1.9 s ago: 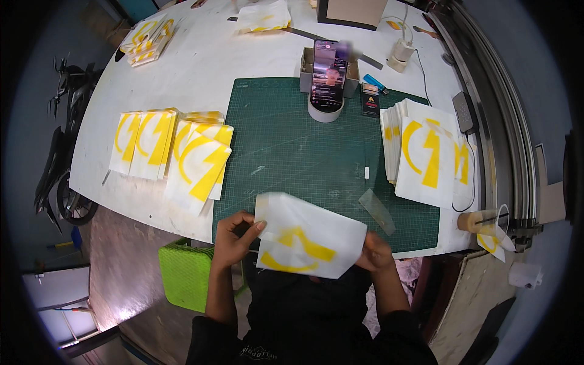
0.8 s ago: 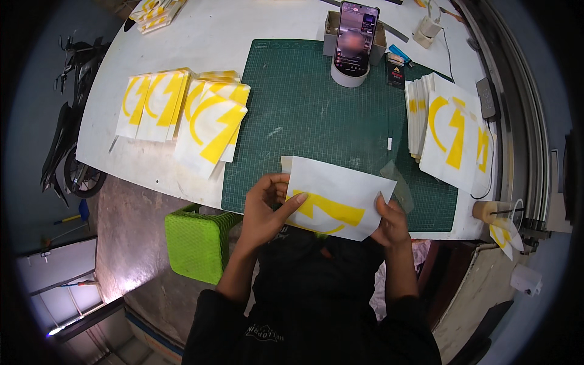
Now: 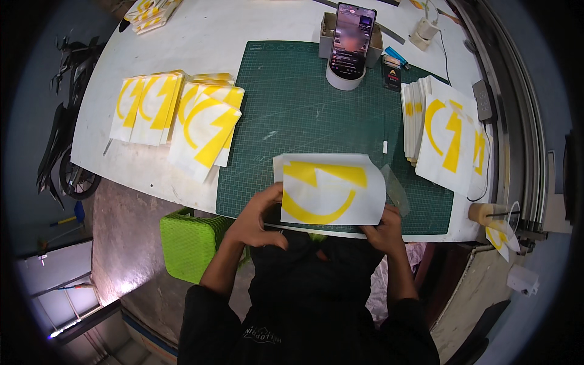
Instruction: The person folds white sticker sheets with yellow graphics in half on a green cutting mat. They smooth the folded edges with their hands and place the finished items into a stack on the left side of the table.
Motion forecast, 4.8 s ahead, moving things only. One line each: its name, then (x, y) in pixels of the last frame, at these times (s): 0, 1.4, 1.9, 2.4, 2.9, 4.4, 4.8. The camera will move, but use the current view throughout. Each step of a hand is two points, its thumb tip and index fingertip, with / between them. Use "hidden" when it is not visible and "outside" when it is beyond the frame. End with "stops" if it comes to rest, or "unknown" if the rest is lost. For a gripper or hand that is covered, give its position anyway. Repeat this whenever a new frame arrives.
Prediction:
white sheet with yellow graphic: (330, 190) (319, 163) (320, 164) (318, 163) (328, 174) stops
left hand: (294, 230)/(299, 192) (319, 211)/(314, 183) (311, 221)/(302, 188) (331, 221)/(312, 185) (344, 237)/(330, 197) unknown
right hand: (356, 222)/(355, 210) (337, 208)/(341, 190) (325, 217)/(334, 196) (352, 214)/(360, 195) (382, 148)/(377, 128) (302, 163)/(318, 130) (340, 204)/(343, 175)

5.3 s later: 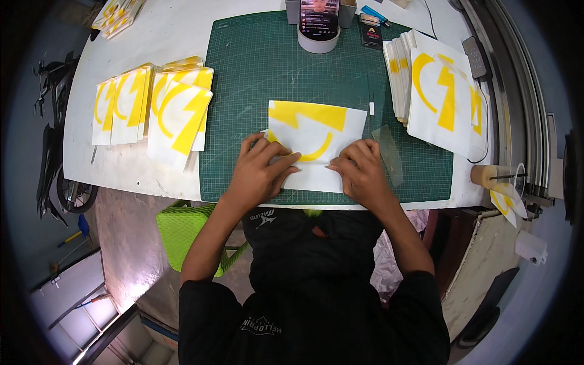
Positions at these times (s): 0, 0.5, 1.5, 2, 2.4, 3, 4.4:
white sheet with yellow graphic: (316, 144) (307, 174) (308, 173) (308, 173) (307, 172) (303, 171) (310, 170)
left hand: (291, 172)/(295, 157) (293, 203)/(298, 189) (291, 210)/(295, 192) (295, 218)/(295, 194) (296, 213)/(296, 189) (337, 222)/(323, 185) (311, 185)/(287, 143)
right hand: (337, 169)/(336, 164) (335, 202)/(333, 193) (335, 206)/(333, 196) (331, 213)/(330, 196) (326, 210)/(325, 187) (324, 165)/(323, 155) (371, 163)/(392, 149)

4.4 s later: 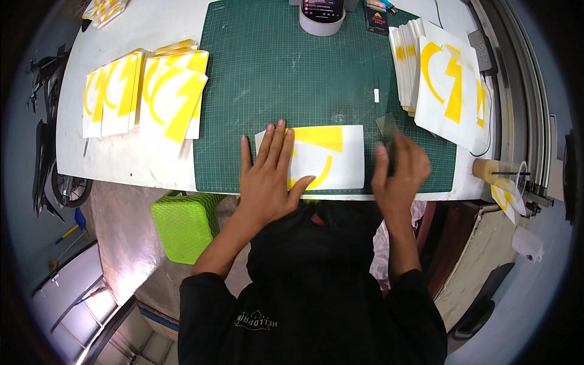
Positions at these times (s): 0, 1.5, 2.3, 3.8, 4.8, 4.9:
white sheet with yellow graphic: (312, 158) (327, 140) (313, 126) (311, 122) (182, 111) (181, 110)
clear plastic scraper strip: (389, 135) (340, 119) (338, 202) (347, 143) (391, 134) (391, 134)
left hand: (312, 174)/(289, 129) (310, 128)/(301, 98) (314, 132)/(306, 102) (303, 123)/(310, 110) (159, 99)/(143, 91) (165, 101)/(148, 91)
right hand: (376, 152)/(397, 138) (357, 135)/(355, 128) (348, 214)/(347, 209) (357, 151)/(359, 139) (435, 133)/(443, 115) (437, 133)/(443, 118)

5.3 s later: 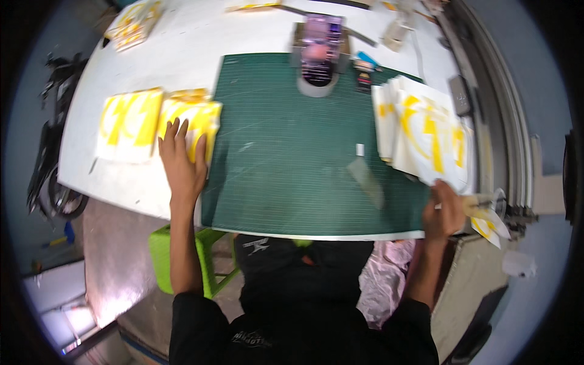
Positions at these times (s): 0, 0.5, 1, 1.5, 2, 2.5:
white sheet with yellow graphic: (429, 144) (322, 197) (322, 209) (311, 242) (306, 217) (299, 188)
left hand: (205, 138)/(190, 124) (269, 190)/(274, 182) (265, 198)/(268, 189) (260, 210)/(266, 204) (266, 215)/(268, 208) (253, 179)/(268, 175)
right hand: (433, 188)/(432, 185) (361, 239)/(372, 218) (365, 232)/(368, 221) (358, 246)/(338, 224) (360, 222)/(318, 213) (325, 237)/(330, 207)

